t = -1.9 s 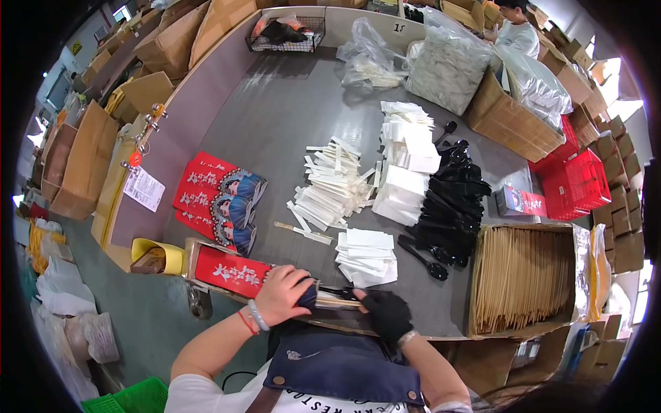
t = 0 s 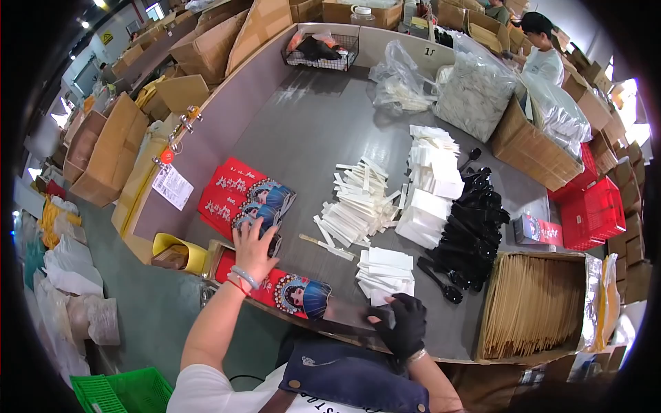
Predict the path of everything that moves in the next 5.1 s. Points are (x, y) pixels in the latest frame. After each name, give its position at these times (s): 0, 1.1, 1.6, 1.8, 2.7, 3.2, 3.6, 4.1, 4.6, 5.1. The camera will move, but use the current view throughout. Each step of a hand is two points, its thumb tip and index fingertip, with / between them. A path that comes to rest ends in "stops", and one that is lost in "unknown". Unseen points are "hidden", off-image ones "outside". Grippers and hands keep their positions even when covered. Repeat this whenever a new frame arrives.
white toothpick packet: (336, 251) (348, 255) (416, 314) (441, 346) (411, 400) hidden hidden hidden hidden hidden
white toothpick packet: hidden hidden hidden hidden (312, 232) (319, 248) (368, 262) (384, 266) hidden hidden
left hand: (278, 261)/(276, 230) (347, 255)/(351, 260) (377, 295)/(378, 287) (307, 236)/(315, 220) (302, 231)/(303, 228) (305, 256)/(305, 253) (358, 269)/(355, 266) (372, 275)/(370, 274) (369, 283)/(372, 268) (373, 289)/(371, 282)
right hand: (369, 321)/(382, 301) (407, 304)/(416, 294) (417, 312)/(409, 314) (442, 346)/(436, 343) (404, 398)/(402, 401) (459, 362)/(459, 364) (518, 319)/(526, 316) (516, 315)/(523, 314) (518, 316)/(524, 316) (489, 299)/(490, 296)

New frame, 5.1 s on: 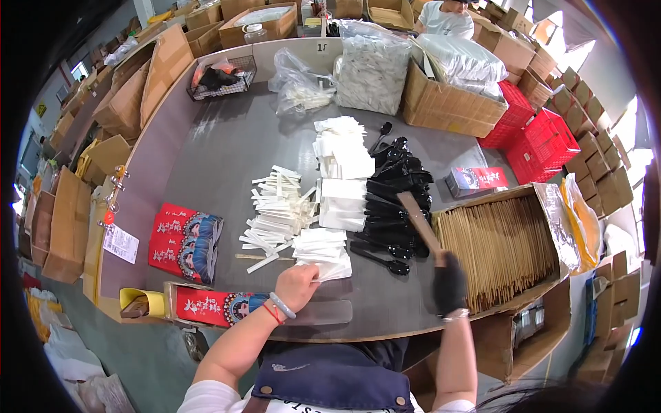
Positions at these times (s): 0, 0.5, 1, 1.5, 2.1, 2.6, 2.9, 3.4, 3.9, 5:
metal scoop guide: (315, 312) (315, 312) (315, 312) (315, 312) (315, 312) (328, 306) (333, 307) (306, 312) stops
red printed cutlery sleeve: (223, 307) (223, 307) (223, 307) (227, 307) (244, 307) (229, 295) (182, 255) stops
folded white napkin: (330, 269) (319, 313) (304, 317) (299, 315) hidden hidden hidden hidden hidden hidden
pair of wooden chopsticks: (426, 232) (379, 254) (321, 302) (328, 315) (323, 316) hidden hidden hidden hidden hidden
black plastic spoon: (383, 261) (360, 277) (336, 292) (313, 306) hidden hidden hidden hidden hidden hidden
left hand: (321, 285)/(316, 279) (304, 334)/(307, 318) (291, 340)/(293, 321) (282, 331)/(278, 299) (298, 326)/(300, 297) (284, 305)/(292, 297) (260, 291)/(252, 273) (287, 314)/(261, 282) (264, 269)/(260, 264) (322, 281)/(316, 271)
right hand: (444, 262)/(446, 259) (385, 262)/(388, 257) (329, 312)/(329, 302) (330, 320)/(315, 306) (330, 321)/(331, 313) (336, 319)/(339, 292) (346, 323)/(351, 296) (319, 328)/(326, 301) (413, 280)/(423, 267) (397, 264)/(401, 258)

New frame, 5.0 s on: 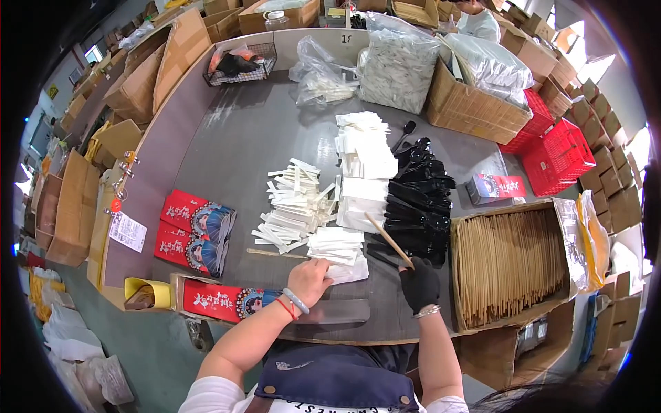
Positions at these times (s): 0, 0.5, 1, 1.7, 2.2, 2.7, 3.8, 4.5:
metal scoop guide: (333, 311) (333, 311) (333, 311) (333, 311) (333, 311) (337, 310) (379, 309) (379, 309)
red printed cutlery sleeve: (233, 301) (233, 301) (233, 301) (234, 306) (243, 302) (239, 286) (201, 250) (201, 250)
folded white napkin: (348, 272) (346, 276) (329, 312) (314, 314) hidden hidden hidden hidden
pair of wooden chopsticks: (395, 246) (395, 257) (333, 301) (328, 317) hidden hidden hidden hidden
black plastic spoon: (388, 260) hidden hidden (318, 308) hidden hidden hidden hidden
left hand: (330, 281)/(325, 271) (329, 291)/(323, 284) (311, 334)/(317, 319) (291, 330)/(289, 299) (306, 324)/(316, 294) (301, 304)/(307, 297) (317, 368)/(325, 363) (242, 363)/(246, 363)
right hand: (407, 268)/(412, 262) (409, 272)/(413, 269) (350, 306)/(353, 301) (349, 324)/(341, 309) (324, 322)/(330, 308) (364, 322)/(365, 295) (365, 399)/(350, 389) (379, 409)/(375, 404)

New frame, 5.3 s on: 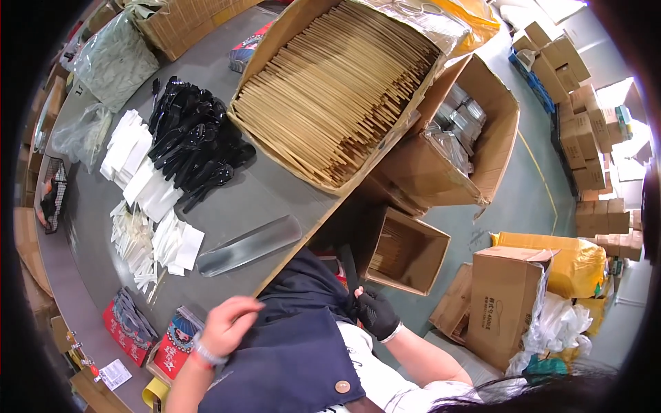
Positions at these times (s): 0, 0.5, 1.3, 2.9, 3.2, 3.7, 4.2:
left hand: (256, 321)/(263, 309) (325, 343)/(338, 344) (348, 321)/(339, 307) (232, 327)/(227, 316) (279, 380)/(276, 373) (299, 368)/(295, 364) (304, 369)/(297, 365)
right hand: (358, 291)/(353, 296) (361, 289)/(358, 286) (373, 289)/(368, 290) (372, 292)/(364, 286) (273, 292)/(265, 287) (267, 381)/(263, 377) (264, 370)/(260, 366)

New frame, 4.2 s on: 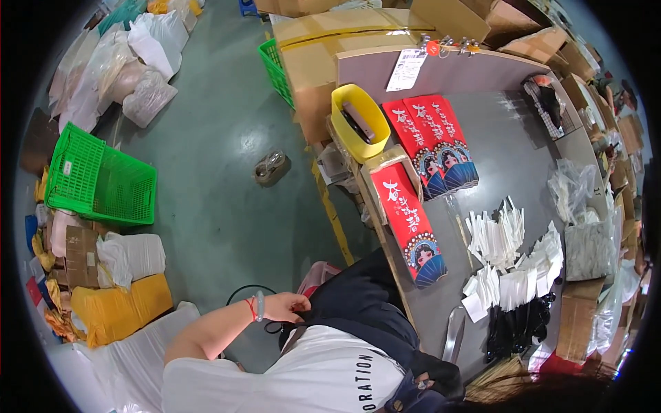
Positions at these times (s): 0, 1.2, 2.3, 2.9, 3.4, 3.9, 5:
left hand: (304, 321)/(307, 312) (311, 314)/(311, 311) (309, 301)/(309, 308) (305, 301)/(299, 308) (307, 298)/(301, 304) (306, 308)/(298, 315) (410, 282)/(416, 275)
right hand: (399, 378)/(389, 360) (421, 333)/(413, 332) (310, 320)/(317, 312) (315, 318)/(317, 309) (326, 321)/(328, 308) (344, 314)/(344, 300) (445, 352)/(461, 348)

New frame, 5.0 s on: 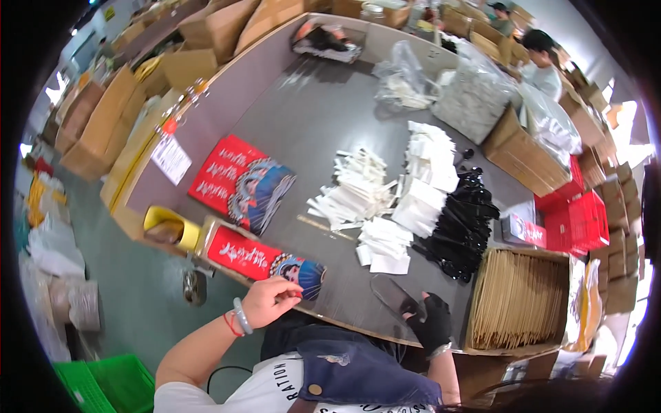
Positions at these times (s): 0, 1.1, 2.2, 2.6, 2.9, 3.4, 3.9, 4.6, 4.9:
metal scoop guide: (401, 303) (355, 299) (364, 300) stops
folded white napkin: hidden hidden hidden hidden (380, 237) (357, 301) (356, 300) (346, 302) (337, 299)
pair of wooden chopsticks: hidden hidden hidden hidden (444, 259) (433, 251) (377, 299) (375, 308) (361, 307)
black plastic spoon: hidden hidden hidden hidden hidden hidden (375, 293) (354, 294) (348, 294)
left hand: (297, 302)/(299, 293) (323, 286)/(310, 243) (375, 231)/(371, 228) (375, 232)/(377, 217) (371, 236)/(372, 222) (346, 302)/(352, 291) (326, 315)/(335, 305) (307, 306)/(319, 275) (310, 306)/(324, 276)
right hand: (410, 315)/(423, 299) (332, 309)/(340, 282) (504, 312)/(509, 312) (513, 315)/(516, 313) (453, 275)/(459, 271) (437, 259)/(441, 256) (388, 301)/(388, 298) (377, 317)/(370, 300) (365, 316)/(355, 297)

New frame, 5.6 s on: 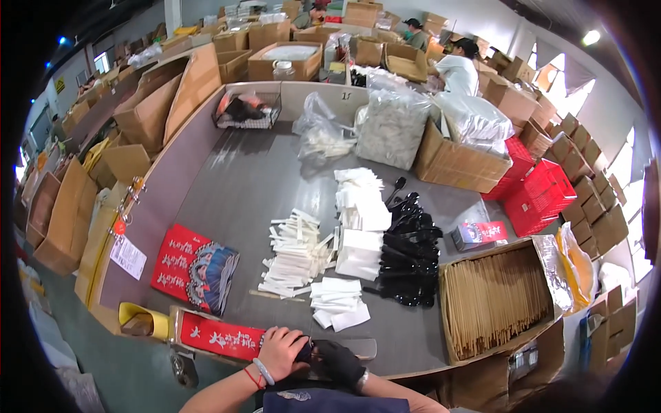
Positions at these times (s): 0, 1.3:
red printed cutlery sleeve: (245, 341) (226, 300)
left hand: (304, 366)/(305, 340) (265, 326)/(274, 319)
right hand: (317, 364)/(317, 353) (357, 360)/(366, 336)

